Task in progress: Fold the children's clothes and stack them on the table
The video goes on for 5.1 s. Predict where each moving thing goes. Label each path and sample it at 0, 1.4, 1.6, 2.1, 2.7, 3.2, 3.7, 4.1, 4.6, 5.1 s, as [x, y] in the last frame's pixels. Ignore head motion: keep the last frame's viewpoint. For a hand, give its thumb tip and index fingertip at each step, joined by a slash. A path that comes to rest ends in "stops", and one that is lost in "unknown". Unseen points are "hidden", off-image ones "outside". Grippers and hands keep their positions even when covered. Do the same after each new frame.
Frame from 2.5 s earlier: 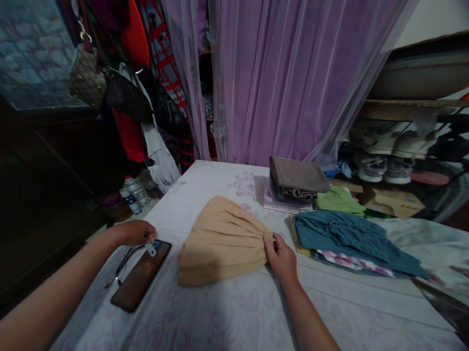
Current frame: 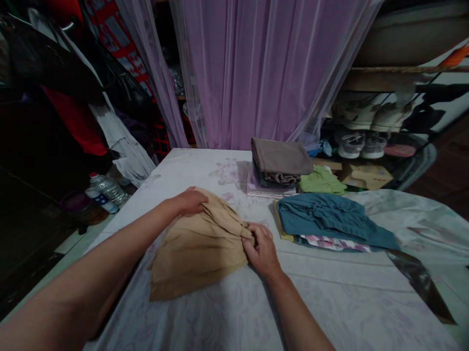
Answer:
tan pleated garment: [202, 246] [221, 222] [219, 229] [213, 230] [216, 231] [216, 230] [214, 231] [218, 229] [215, 232] [214, 232]
left hand: [201, 209]/[205, 209] [185, 228]/[194, 223] [186, 256]/[190, 242] [189, 234]/[184, 238] [178, 232]/[185, 231] [206, 253]/[206, 235] [185, 226]/[188, 212] [191, 232]/[194, 223] [172, 249]/[180, 240] [173, 259]/[181, 255]
right hand: [246, 237]/[244, 233] [260, 237]/[248, 232] [259, 253]/[246, 244] [258, 258]/[245, 239] [262, 257]/[247, 241] [247, 260]/[246, 243] [252, 225]/[252, 230] [255, 222]/[254, 228] [256, 256]/[245, 248] [256, 268]/[249, 259]

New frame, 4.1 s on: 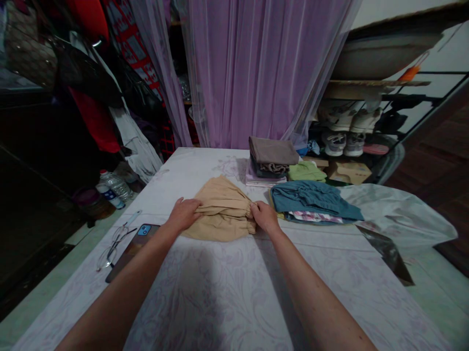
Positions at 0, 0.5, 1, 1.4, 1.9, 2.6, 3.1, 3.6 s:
left hand: [199, 212]/[201, 206] [184, 224]/[190, 218] [185, 231]/[191, 229] [225, 237]/[224, 218] [193, 240]/[204, 225] [199, 201]/[198, 203] [209, 202]/[207, 201] [214, 216]/[215, 211]
right hand: [252, 203]/[251, 209] [253, 227]/[244, 223] [253, 236]/[247, 230] [248, 237]/[246, 232] [241, 239]/[239, 223] [230, 229]/[231, 224] [236, 223]/[233, 219] [236, 234]/[237, 222]

